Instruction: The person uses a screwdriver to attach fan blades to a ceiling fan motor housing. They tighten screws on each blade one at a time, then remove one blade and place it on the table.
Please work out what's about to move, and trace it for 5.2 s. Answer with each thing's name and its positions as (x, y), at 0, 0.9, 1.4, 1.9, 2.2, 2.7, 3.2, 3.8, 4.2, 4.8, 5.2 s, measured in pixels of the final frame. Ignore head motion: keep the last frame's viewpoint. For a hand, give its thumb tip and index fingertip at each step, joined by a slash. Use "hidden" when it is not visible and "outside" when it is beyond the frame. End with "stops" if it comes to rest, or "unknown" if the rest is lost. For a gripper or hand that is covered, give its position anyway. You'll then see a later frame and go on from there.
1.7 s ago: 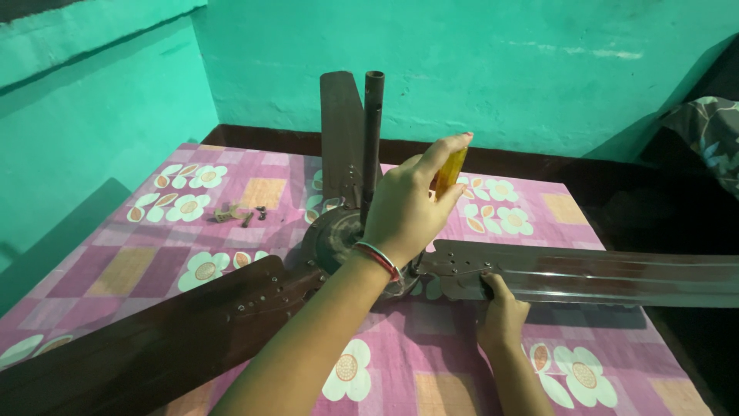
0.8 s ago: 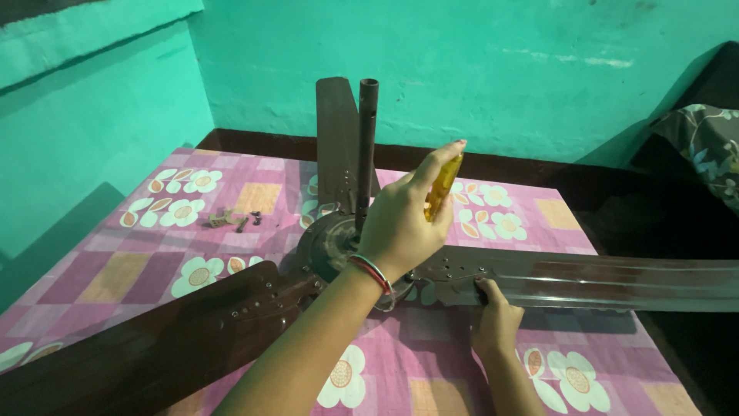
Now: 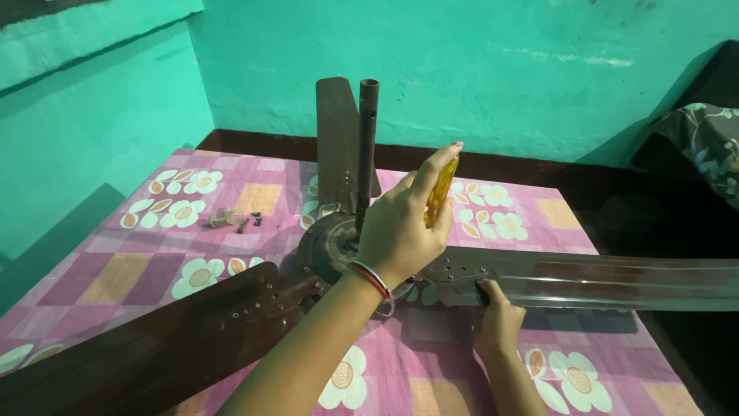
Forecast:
yellow-handled screwdriver: (436, 199) (450, 200) (442, 196) (438, 196) (427, 182) (416, 257) (418, 259) (396, 249) (241, 204) (174, 207) (196, 199)
brown fan blade: (589, 281) (588, 280) (588, 281) (590, 281) (588, 284) (566, 289) (568, 289) (549, 297) stops
left hand: (455, 200)/(455, 144) (463, 203)/(465, 146) (453, 199)/(453, 139) (454, 199)/(450, 136) (439, 189)/(425, 146) (430, 277)/(415, 267) (426, 276)/(415, 269) (424, 258)/(408, 252) (312, 217)/(301, 206) (224, 234)/(226, 229) (249, 235)/(248, 225)
right hand: (483, 281)/(486, 281) (483, 281)/(485, 282) (484, 281)/(487, 279) (485, 282)/(488, 278) (486, 284)/(490, 282) (485, 285)/(483, 282) (488, 280)/(501, 273) (465, 287)/(512, 265) (363, 300)/(354, 273) (265, 251)/(260, 232) (272, 260)/(269, 244)

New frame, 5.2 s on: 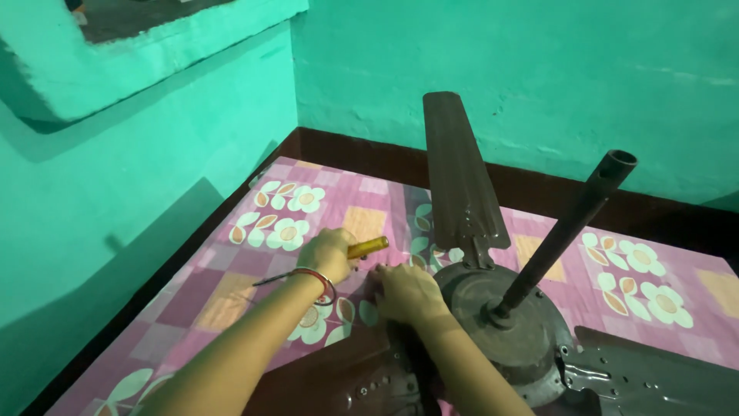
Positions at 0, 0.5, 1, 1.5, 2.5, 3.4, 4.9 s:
yellow-handled screwdriver: (351, 251) (359, 256) (416, 332) outside outside outside hidden
brown fan blade: (676, 384) (676, 384) (676, 384) (717, 383) (708, 398) (632, 313) (201, 42)
left hand: (356, 264)/(354, 252) (364, 267)/(359, 258) (403, 287)/(403, 280) outside/(555, 414) (647, 345)/(630, 330) (641, 326)/(605, 314) (132, 82)/(125, 79)
right hand: (378, 295)/(374, 275) (378, 298)/(376, 283) (406, 313)/(405, 299) (662, 379)/(716, 368) (702, 413)/outside (674, 360)/(677, 349) (214, 117)/(262, 88)

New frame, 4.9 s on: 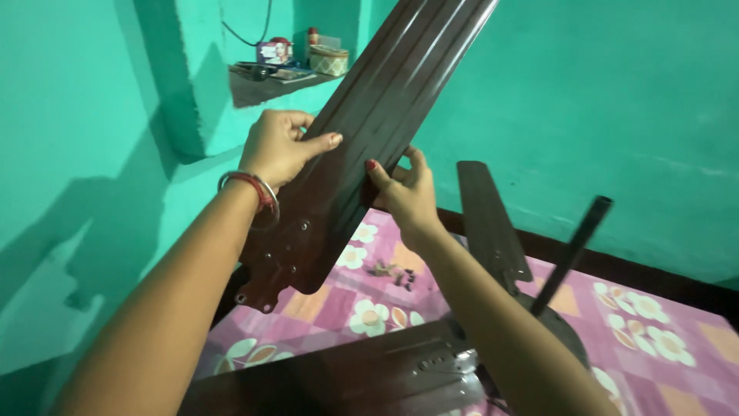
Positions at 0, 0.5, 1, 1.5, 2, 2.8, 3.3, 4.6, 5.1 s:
brown fan blade: (364, 121) (312, 197) (309, 249) (311, 282) (316, 285) (319, 288) (330, 282) stops
left hand: (336, 141)/(325, 139) (292, 211)/(281, 209) (295, 257)/(276, 250) (297, 291)/(270, 293) (303, 296)/(277, 295) (310, 301)/(291, 293) (334, 261)/(327, 225) (542, 310)/(511, 283) (556, 349)/(528, 312)
right hand: (372, 163)/(392, 149) (317, 226)/(332, 220) (317, 268)/(324, 271) (322, 299)/(328, 304) (325, 300)/(337, 302) (332, 307)/(345, 303) (337, 280)/(345, 242) (574, 333)/(572, 322) (582, 350)/(570, 338)

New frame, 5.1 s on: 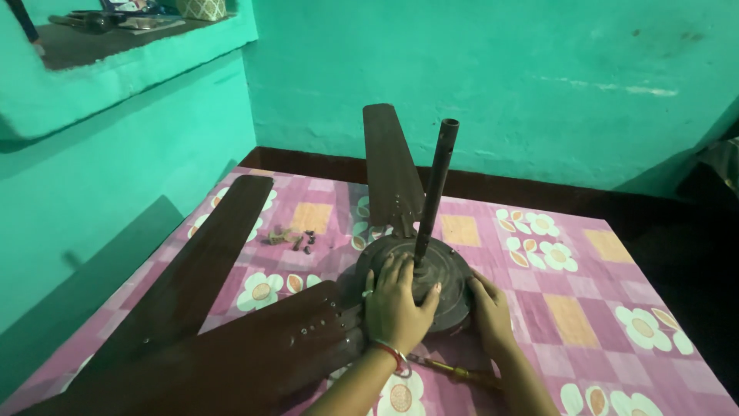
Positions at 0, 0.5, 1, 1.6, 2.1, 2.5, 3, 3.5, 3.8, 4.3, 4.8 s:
yellow-handled screwdriver: (464, 374) (464, 374) (464, 374) (486, 387) (447, 282) (405, 242) (407, 265) (411, 264) (410, 262) (430, 262) (437, 264)
left hand: (437, 288)/(411, 256) (428, 288)/(409, 260) (418, 285)/(411, 262) (469, 392)/(468, 379) (449, 298)/(449, 279) (409, 257)/(384, 187) (420, 281)/(408, 217) (424, 286)/(413, 213) (425, 284)/(408, 210) (445, 283)/(435, 211) (456, 278)/(446, 216)
right hand: (472, 280)/(465, 270) (473, 287)/(464, 275) (476, 289)/(462, 277) (483, 292)/(466, 284) (482, 291)/(473, 277) (460, 309)/(473, 281) (414, 332)/(414, 321) (413, 338)/(418, 320) (413, 339)/(418, 322) (413, 338)/(419, 322) (413, 333)/(421, 317)

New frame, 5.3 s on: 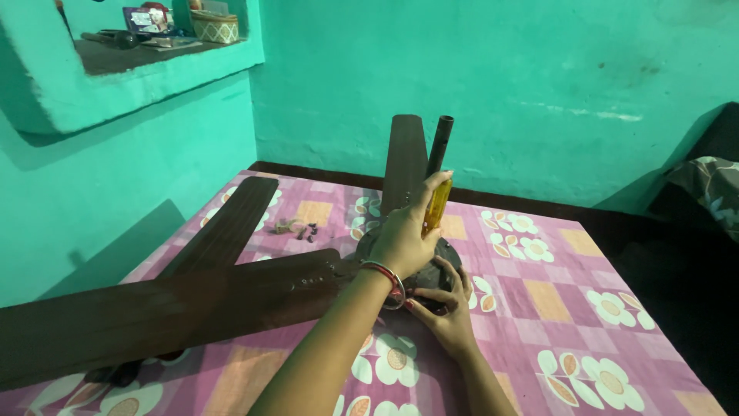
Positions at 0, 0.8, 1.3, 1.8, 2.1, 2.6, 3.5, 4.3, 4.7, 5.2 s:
yellow-handled screwdriver: (434, 217) (425, 221) (441, 223) (446, 226) (449, 225) (438, 219) (428, 216) (431, 219) stops
left hand: (441, 228)/(443, 171) (443, 230)/(434, 174) (446, 238)/(458, 180) (451, 242)/(466, 186) (453, 237)/(467, 183) (446, 228)/(458, 174) (441, 226)/(440, 170) (448, 221)/(448, 177) (447, 216)/(448, 175) (449, 223)/(448, 180)

